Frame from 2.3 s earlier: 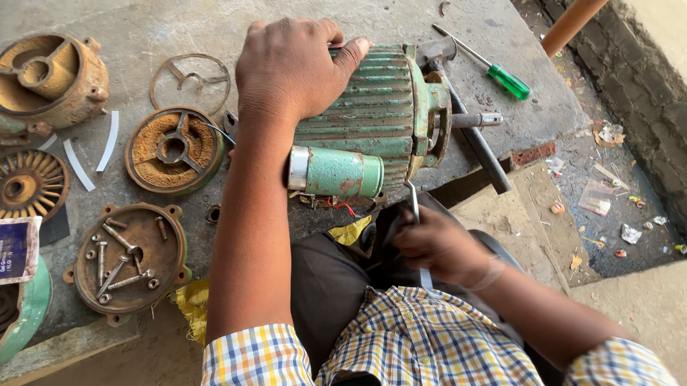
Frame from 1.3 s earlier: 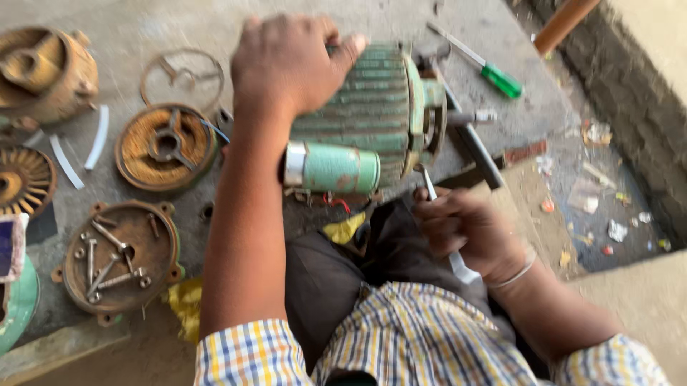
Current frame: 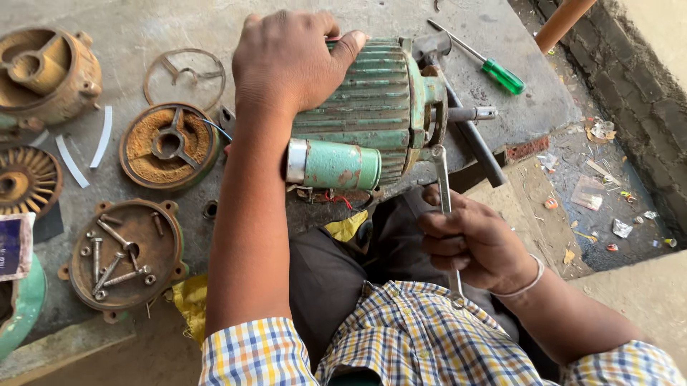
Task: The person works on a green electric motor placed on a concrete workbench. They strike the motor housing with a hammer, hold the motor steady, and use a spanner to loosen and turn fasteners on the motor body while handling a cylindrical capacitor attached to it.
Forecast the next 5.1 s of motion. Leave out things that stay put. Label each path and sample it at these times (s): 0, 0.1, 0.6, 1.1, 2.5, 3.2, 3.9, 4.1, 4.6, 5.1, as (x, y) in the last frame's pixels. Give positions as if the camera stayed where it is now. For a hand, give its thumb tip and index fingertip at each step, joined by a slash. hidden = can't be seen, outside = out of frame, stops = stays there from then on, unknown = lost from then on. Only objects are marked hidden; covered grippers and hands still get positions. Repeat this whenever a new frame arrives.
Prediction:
metal ring spanner: (448, 227) (436, 226) (412, 217) (411, 228) (429, 237) (427, 237) (436, 228) (422, 229) (420, 231) (409, 219)
right hand: (444, 226)/(437, 211) (422, 228)/(424, 214) (394, 228)/(398, 199) (393, 235)/(392, 212) (414, 235)/(414, 218) (414, 228)/(416, 214) (428, 217)/(423, 205) (402, 232)/(410, 214) (407, 235)/(410, 218) (389, 230)/(388, 197)

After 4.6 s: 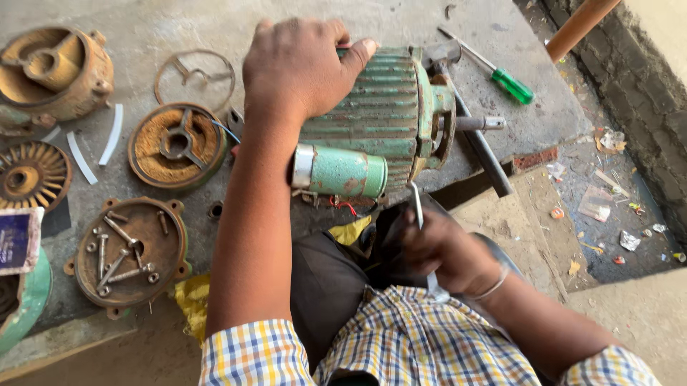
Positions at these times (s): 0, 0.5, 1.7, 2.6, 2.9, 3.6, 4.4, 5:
metal ring spanner: (424, 239) (413, 226) (428, 241) (436, 238) (424, 236) (433, 240) (443, 242) (427, 217)
left hand: (372, 44)/(340, 42) (371, 45)/(340, 44) (372, 43)/(340, 43) (373, 42)/(342, 44) (372, 44)/(341, 45) (372, 43)/(342, 44) (374, 42)/(342, 45) (378, 24)/(355, 14)
right hand: (411, 242)/(414, 225) (393, 236)/(393, 204) (420, 226)/(417, 219) (417, 230)/(414, 217) (408, 238)/(416, 225) (421, 233)/(425, 222) (432, 233)/(431, 220) (410, 222)/(410, 205)

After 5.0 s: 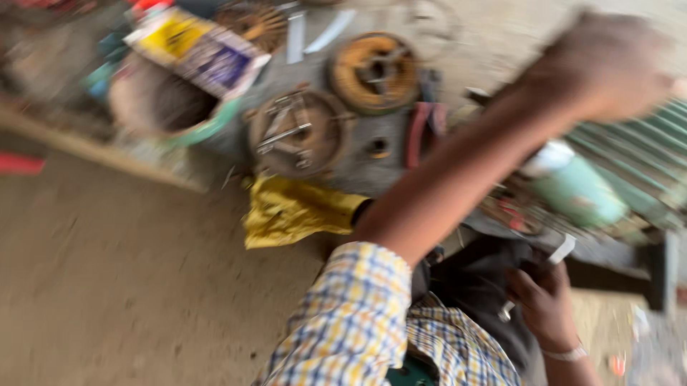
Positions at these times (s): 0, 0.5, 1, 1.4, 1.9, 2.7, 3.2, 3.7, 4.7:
metal ring spanner: (536, 279) (595, 287) (538, 278) (544, 279) (538, 275) (522, 277) (551, 308) (533, 302) (493, 275)
left hand: (652, 74)/(627, 51) (634, 68)/(601, 51) (630, 71)/(597, 50) (632, 74)/(600, 50) (637, 78)/(607, 49) (662, 90)/(614, 70) (660, 90)/(610, 77) (656, 91)/(609, 75) (630, 229)/(637, 207)
right hand: (513, 271)/(525, 257) (605, 274)/(579, 267) (525, 277)/(536, 273) (524, 273)/(541, 276) (515, 267)/(533, 262) (498, 266)/(522, 240) (545, 286)/(552, 282) (518, 282)/(525, 268) (479, 262)/(480, 254)

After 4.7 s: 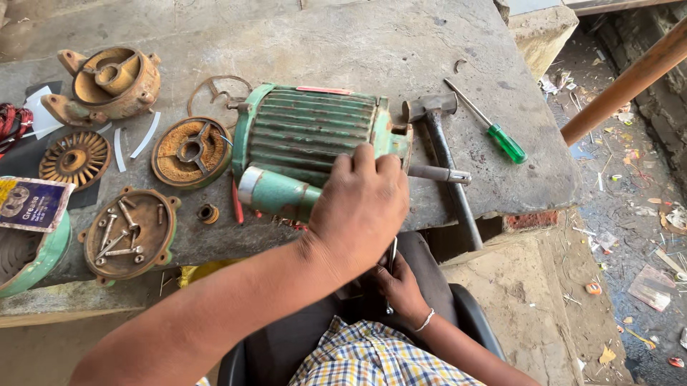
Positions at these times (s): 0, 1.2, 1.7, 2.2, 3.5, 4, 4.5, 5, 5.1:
left hand: (382, 200)/(378, 181) (384, 195)/(386, 176) (379, 202)/(381, 182) (380, 194)/(380, 174) (397, 185)/(389, 182) (425, 245)/(422, 237) (380, 247)/(379, 226) (378, 233)/(376, 224) (378, 231)/(377, 223)

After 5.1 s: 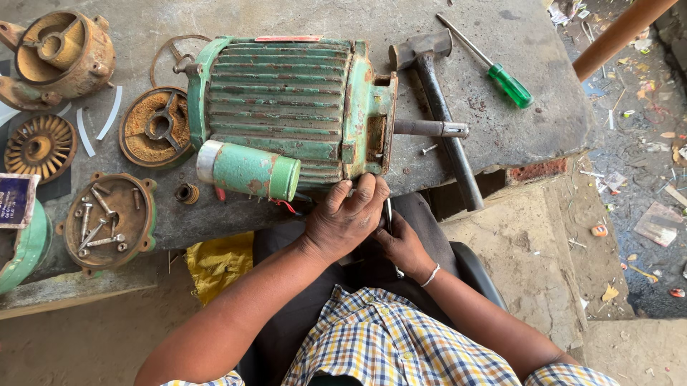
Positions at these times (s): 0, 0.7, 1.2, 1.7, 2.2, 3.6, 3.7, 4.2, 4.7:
metal ring spanner: (391, 233) (404, 250) (425, 247) (418, 240) (401, 227) (374, 257) (375, 257) (406, 241) (422, 249)
left hand: (369, 196)/(368, 186) (332, 249)/(330, 239) (321, 253)/(322, 245) (322, 254)/(321, 247) (360, 259)/(365, 242) (359, 183)/(392, 160) (357, 182)/(389, 160) (357, 264)/(361, 250) (314, 244)/(315, 238)
right hand: (373, 229)/(374, 218) (395, 250)/(390, 227) (398, 221)/(396, 190) (393, 207)/(386, 187) (387, 237)/(409, 207) (368, 238)/(375, 211) (370, 239)/(376, 213) (398, 230)/(400, 196) (400, 209)/(395, 187)

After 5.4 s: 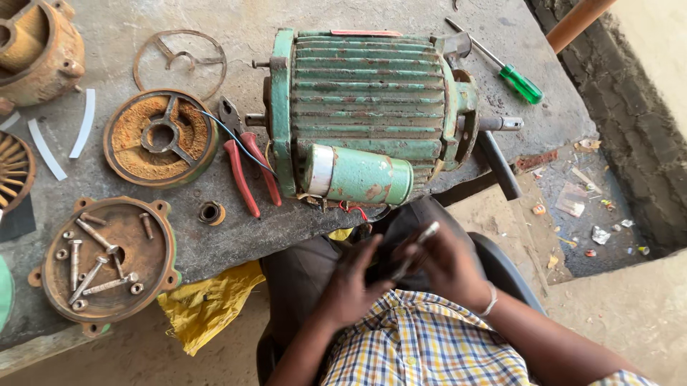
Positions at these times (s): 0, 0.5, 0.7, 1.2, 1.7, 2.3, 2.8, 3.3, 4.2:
metal ring spanner: (408, 257) (336, 256) (342, 253) (353, 252) (439, 250) (462, 243) (476, 233) (437, 241) (425, 227)
left hand: (383, 273)/(374, 244) (347, 253)/(350, 251) (349, 254)/(353, 253) (364, 262)/(367, 251) (433, 259)/(446, 264) (372, 261)/(371, 253) (374, 264)/(372, 256) (373, 265)/(372, 254) (427, 270)/(431, 246)
right hand: (412, 247)/(411, 233) (424, 182)/(416, 188) (425, 182)/(416, 188) (419, 210)/(414, 199) (432, 228)/(426, 200) (431, 204)/(421, 184) (439, 193)/(424, 191) (431, 214)/(431, 187) (409, 246)/(426, 215)

